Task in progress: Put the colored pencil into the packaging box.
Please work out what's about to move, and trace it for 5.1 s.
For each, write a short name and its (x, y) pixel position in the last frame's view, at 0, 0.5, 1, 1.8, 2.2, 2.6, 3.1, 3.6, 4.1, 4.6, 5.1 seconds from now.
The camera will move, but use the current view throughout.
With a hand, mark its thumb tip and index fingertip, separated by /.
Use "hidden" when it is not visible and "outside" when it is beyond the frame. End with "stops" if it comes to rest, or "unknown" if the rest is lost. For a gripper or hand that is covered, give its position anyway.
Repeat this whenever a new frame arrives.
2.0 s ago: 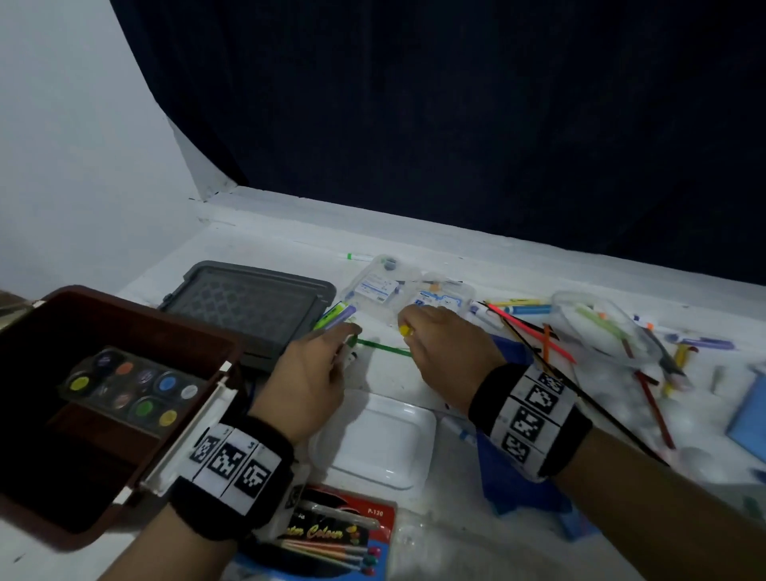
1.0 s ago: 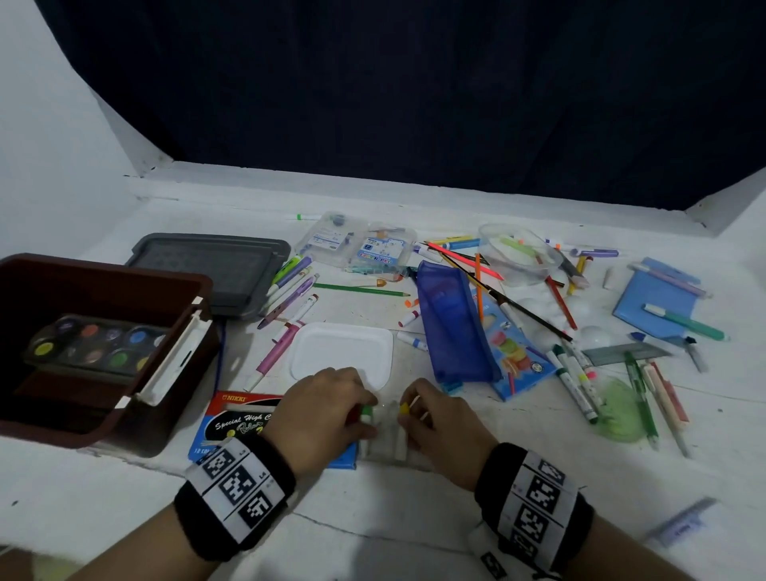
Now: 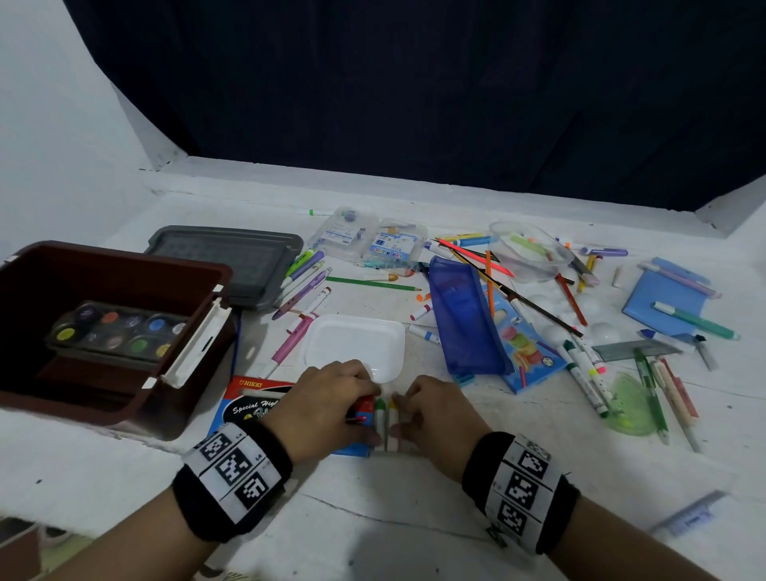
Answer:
clear plastic crayon tray: (407, 429) (407, 427) (397, 431) (428, 432) stops
white crayon with blue tip: (661, 338) (661, 338) (661, 338) (661, 338) (661, 338) (661, 338) (668, 342) (675, 346) (643, 309) (402, 366) (393, 411)
white crayon with black tip: (705, 351) (705, 351) (705, 351) (705, 351) (705, 351) (705, 351) (705, 351) (723, 351) (686, 329) (489, 391) (444, 410)
left hand: (382, 439)/(381, 395) (352, 459)/(362, 380) (354, 466)/(367, 387) (363, 457)/(377, 387) (388, 434)/(394, 387) (581, 367)/(573, 348) (689, 346)/(683, 327) (675, 337)/(675, 330) (651, 310)/(651, 302) (419, 376)/(419, 369) (408, 406)/(404, 397)
right hand: (385, 423)/(399, 410) (377, 452)/(384, 396) (371, 462)/(371, 403) (436, 462)/(429, 403) (471, 402)/(470, 376) (688, 381)/(690, 370) (730, 350)/(728, 340) (717, 361)/(714, 342) (683, 336)/(685, 325) (485, 392)/(485, 386) (438, 406)/(435, 402)

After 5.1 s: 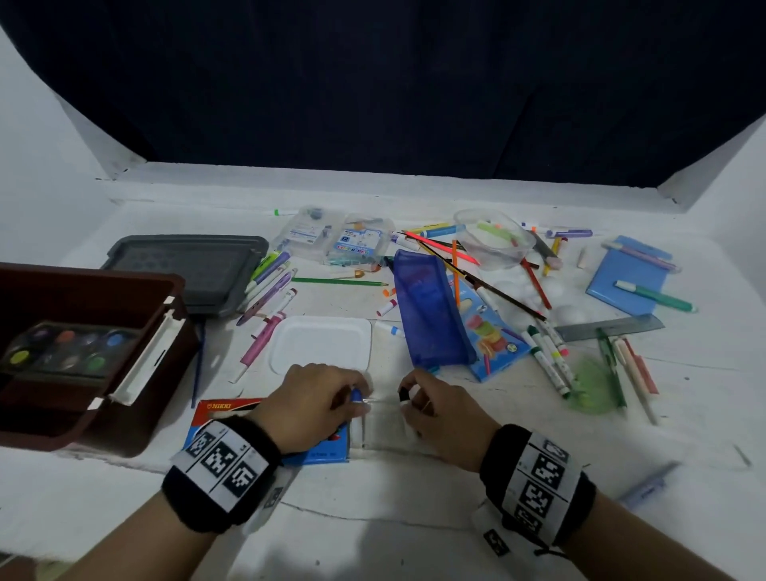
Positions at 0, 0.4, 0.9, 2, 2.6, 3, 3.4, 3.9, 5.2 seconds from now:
white crayon with blue tip: (357, 410) (358, 408) (359, 420) (357, 422) (355, 428) (354, 431) (354, 431) (354, 431) hidden
white crayon with black tip: (406, 405) (408, 404) (414, 411) (369, 421) (367, 427) (366, 431) (366, 431) (362, 428) hidden
left hand: (371, 404)/(368, 395) (368, 400)/(363, 398) (379, 426)/(362, 401) (367, 434)/(356, 403) (359, 444)/(358, 394) (333, 469)/(343, 394) (335, 463)/(344, 397) (332, 462)/(344, 393) (551, 294)/(554, 299)
right hand: (400, 402)/(397, 398) (401, 405)/(399, 401) (404, 399)/(402, 393) (366, 412)/(364, 405) (354, 427)/(369, 415) (344, 426)/(358, 411) (341, 434)/(353, 413) (363, 463)/(364, 413) (633, 312)/(636, 307)

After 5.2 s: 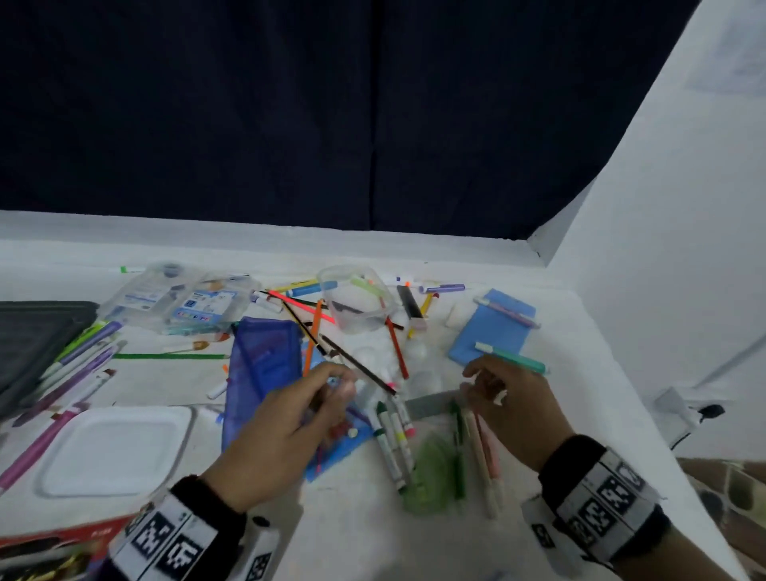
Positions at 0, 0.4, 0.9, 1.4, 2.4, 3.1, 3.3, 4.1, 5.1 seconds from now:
red and blue colour pencil box: (60, 551) (60, 551) (60, 551) (60, 551) (60, 551) (60, 551) (60, 551) (60, 551) (35, 568)
white crayon with red tip: hidden hidden hidden (445, 299) (137, 550) (156, 540) (152, 554) (151, 555) (141, 567)
all-white crayon: (450, 315) (450, 315) (467, 306) (488, 296) (224, 493) (156, 558) (157, 557) (163, 560) (153, 566)
left hand: (349, 390)/(361, 391) (451, 308)/(450, 309) (442, 298)/(433, 299) (444, 303)/(442, 305) outside/(135, 569) outside outside/(152, 544) outside/(152, 521) outside/(122, 522)
right hand: (466, 390)/(467, 386) (478, 316)/(467, 309) (466, 313)/(451, 308) (486, 292)/(486, 286) (215, 513)/(209, 488) (148, 556)/(148, 528) (147, 562)/(150, 530) (139, 552)/(159, 511) (221, 450)/(228, 405)

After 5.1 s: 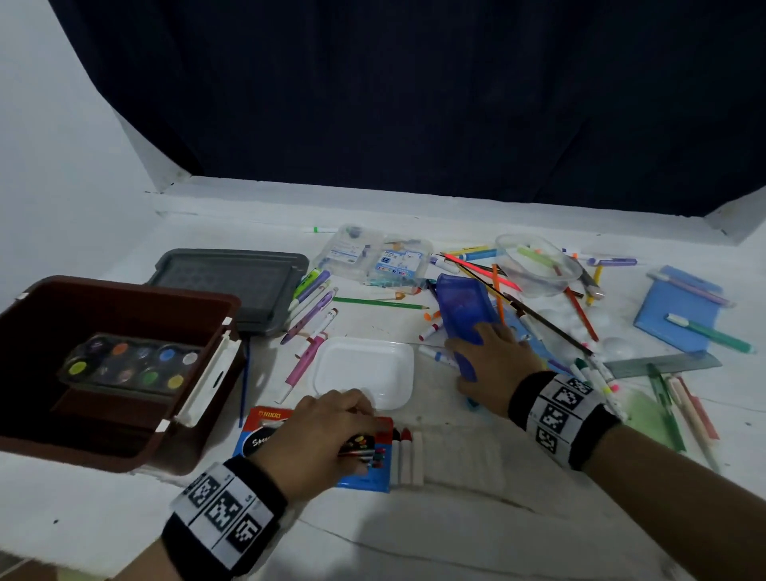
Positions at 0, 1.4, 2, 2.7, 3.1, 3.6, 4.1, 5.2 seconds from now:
red and blue colour pencil box: (314, 449) (350, 447) stops
white crayon with ochre tip: (389, 295) (393, 302) (387, 305) (420, 437) (417, 450) stops
white crayon with orange tip: hidden hidden (447, 311) (447, 421) (433, 442) (430, 453) (430, 460) (426, 453)
blue mesh pencil pouch: (468, 321) (513, 316) (513, 316) (513, 316) (513, 316) (513, 316) (513, 316) (491, 311)
left hand: (369, 465)/(396, 422) (382, 298)/(384, 285) (391, 313)/(396, 276) (433, 457)/(427, 430) (434, 448)/(421, 408) (420, 453)/(417, 420) (417, 419)/(408, 409) (410, 351)/(411, 358)
right hand: (454, 380)/(448, 345) (418, 288)/(413, 280) (455, 313)/(456, 308) (442, 420)/(440, 414) (431, 423)/(429, 416) (420, 438)/(424, 427) (416, 439)/(411, 427) (495, 332)/(497, 322)

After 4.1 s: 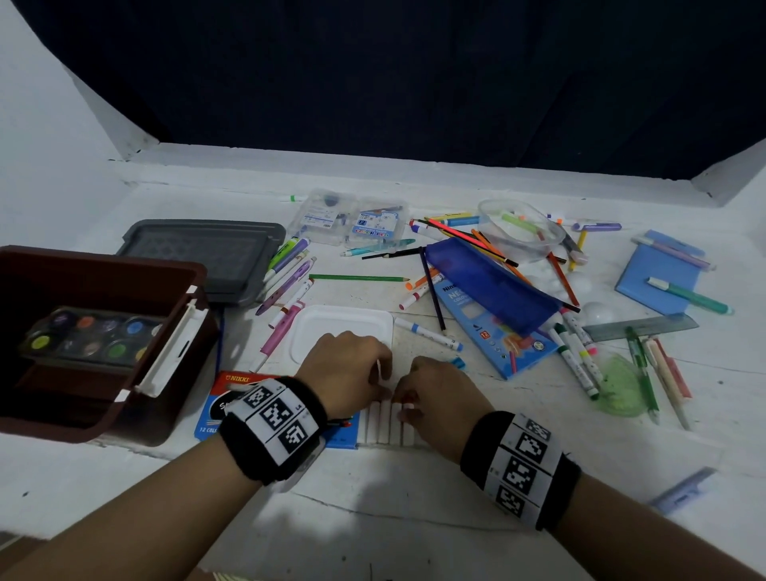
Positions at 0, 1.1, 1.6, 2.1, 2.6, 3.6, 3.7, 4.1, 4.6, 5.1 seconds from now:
white crayon with violet tip: hidden (418, 227) (418, 227) (418, 227) (431, 216) (614, 313) (612, 315) (550, 345) (439, 401) (428, 419)
white crayon with brown tip: hidden hidden (487, 277) hidden hidden hidden hidden (484, 295) (425, 410) (419, 420)
blue mesh pencil pouch: (492, 285) (473, 277) (448, 313) (463, 312) stops
light blue printed pencil packet: (498, 332) (498, 332) (504, 370) (520, 358) stops
left hand: (393, 385)/(385, 376) (385, 318)/(386, 324) (381, 294)/(385, 276) (376, 284)/(379, 279) (379, 280)/(381, 283) (511, 299)/(499, 291) (505, 292)/(500, 288) (496, 305)/(499, 290) (431, 400)/(432, 395) (435, 424)/(426, 398)
right hand: (392, 405)/(387, 393) (474, 298)/(477, 288) (433, 317)/(429, 310) (431, 227)/(426, 229) (440, 229)/(433, 211) (605, 325)/(612, 297) (604, 323)/(611, 298) (553, 335)/(557, 326) (440, 390)/(445, 381) (423, 409)/(427, 394)

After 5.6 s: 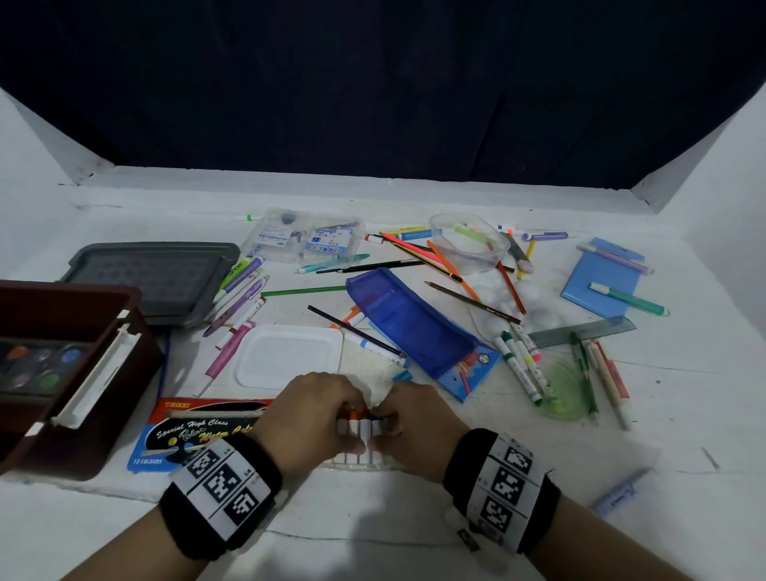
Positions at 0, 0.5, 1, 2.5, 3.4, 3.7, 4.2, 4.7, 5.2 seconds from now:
white crayon with dark green tip: (517, 351) (515, 347) hidden (386, 440) hidden hidden hidden (304, 400) (304, 400)
gray plastic lid: (148, 281) (148, 281) (148, 281) (148, 281) (148, 281) (148, 281) (120, 273) (73, 250) (51, 248)
left hand: (369, 450)/(367, 415) (373, 445)/(366, 411) (373, 448)/(364, 413) (349, 392)/(355, 400) (34, 338)/(47, 328) outside/(3, 381) outside outside outside
right hand: (363, 432)/(377, 442) (513, 348)/(512, 343) (513, 348)/(517, 343) (377, 427)/(379, 409) (229, 328)/(232, 323) (198, 328)/(200, 300) (194, 316)/(179, 295) (159, 293)/(164, 276) (196, 313)/(173, 315)

